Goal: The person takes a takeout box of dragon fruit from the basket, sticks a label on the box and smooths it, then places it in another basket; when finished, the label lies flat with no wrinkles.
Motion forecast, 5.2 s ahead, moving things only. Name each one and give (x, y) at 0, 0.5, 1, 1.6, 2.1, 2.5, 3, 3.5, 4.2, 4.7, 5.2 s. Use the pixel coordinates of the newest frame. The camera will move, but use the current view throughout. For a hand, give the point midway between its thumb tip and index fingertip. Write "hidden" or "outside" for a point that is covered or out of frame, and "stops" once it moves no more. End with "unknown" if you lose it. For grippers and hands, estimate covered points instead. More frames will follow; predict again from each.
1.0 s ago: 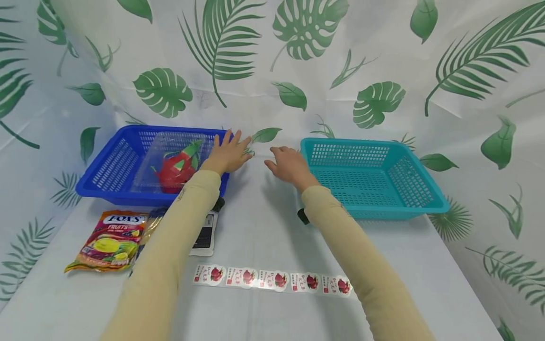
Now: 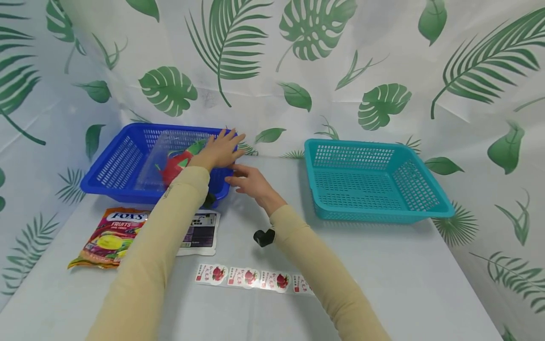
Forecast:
clear plastic box of dragon fruit: (173, 162) (173, 162) (173, 162) (173, 162) (188, 164) (189, 164) (190, 163) (191, 163) (190, 158) (192, 145) (199, 139)
left hand: (254, 144) (230, 143) (182, 142) (169, 156) (182, 156) (185, 156) (185, 156) (185, 156) (183, 148) (182, 131) (189, 124)
right hand: (236, 172) (235, 172) (235, 172) (235, 172) (235, 172) (234, 172) (235, 172) (235, 172) (235, 172) (237, 166) (231, 139)

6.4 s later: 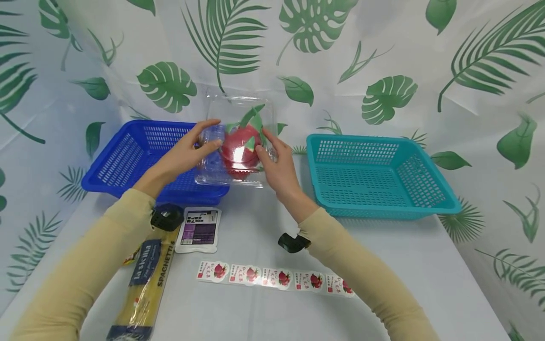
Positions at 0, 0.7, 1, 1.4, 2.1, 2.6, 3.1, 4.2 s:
clear plastic box of dragon fruit: (236, 141) (258, 154) (263, 159) (266, 164) (267, 170) (269, 174) (271, 175) (274, 179)
left hand: (230, 131) (251, 145) (256, 150) (258, 156) (261, 162) (264, 165) (266, 167) (266, 172)
right hand: (269, 138) (290, 149) (295, 154) (298, 159) (299, 166) (301, 169) (302, 170) (305, 174)

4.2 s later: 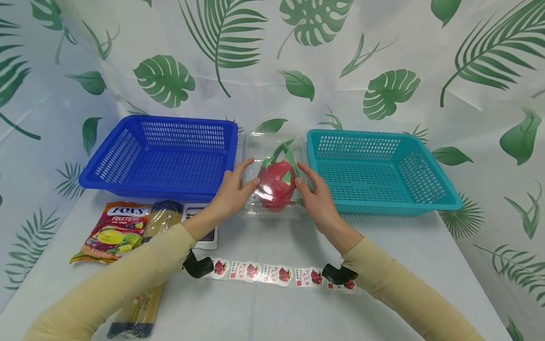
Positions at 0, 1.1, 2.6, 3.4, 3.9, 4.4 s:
left hand: (266, 169) (256, 180) (261, 179) (260, 178) stops

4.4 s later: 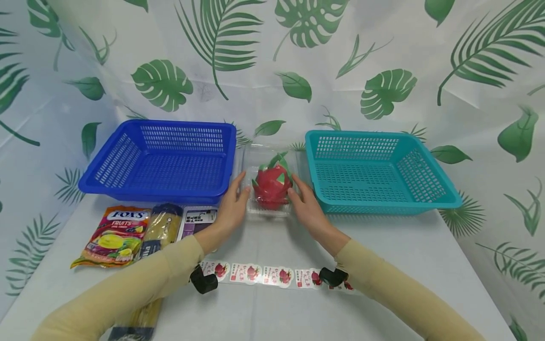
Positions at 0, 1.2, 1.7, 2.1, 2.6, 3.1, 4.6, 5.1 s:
left hand: (255, 178) (253, 183) (252, 217) (277, 241) (310, 271) (321, 280) (328, 279) (328, 279)
right hand: (300, 181) (305, 187) (326, 218) (349, 241) (360, 264) (362, 273) (349, 277) (340, 275)

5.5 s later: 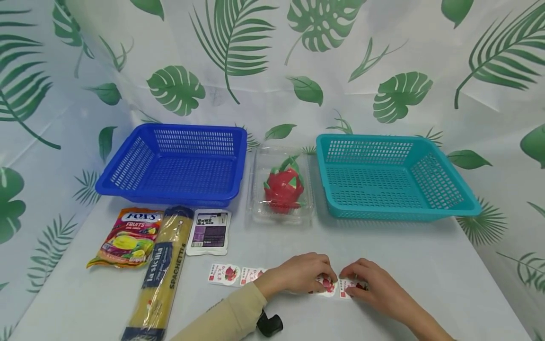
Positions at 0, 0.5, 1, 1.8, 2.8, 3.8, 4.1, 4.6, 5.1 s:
dragon fruit label sticker: (351, 289) (351, 289) (351, 289) (350, 289) (356, 287) (346, 227) (337, 212) (326, 212) (321, 214)
left hand: (338, 286) (338, 285) (339, 285) (339, 285) (339, 286) (349, 265) (343, 221) (326, 203) (327, 199)
right hand: (351, 283) (350, 283) (349, 282) (352, 279) (357, 274) (359, 215) (355, 206) (344, 208) (334, 212)

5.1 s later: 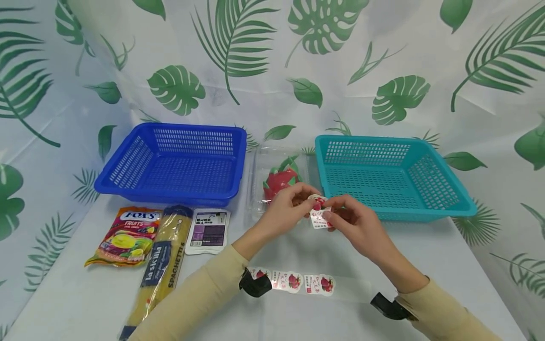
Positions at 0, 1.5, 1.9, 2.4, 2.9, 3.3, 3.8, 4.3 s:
dragon fruit label sticker: (320, 213) (305, 176) (296, 172) (288, 170) (285, 171) stops
left hand: (326, 198) (312, 172) (302, 168) (295, 167) (291, 167) stops
right hand: (333, 210) (317, 172) (309, 167) (301, 168) (297, 169) stops

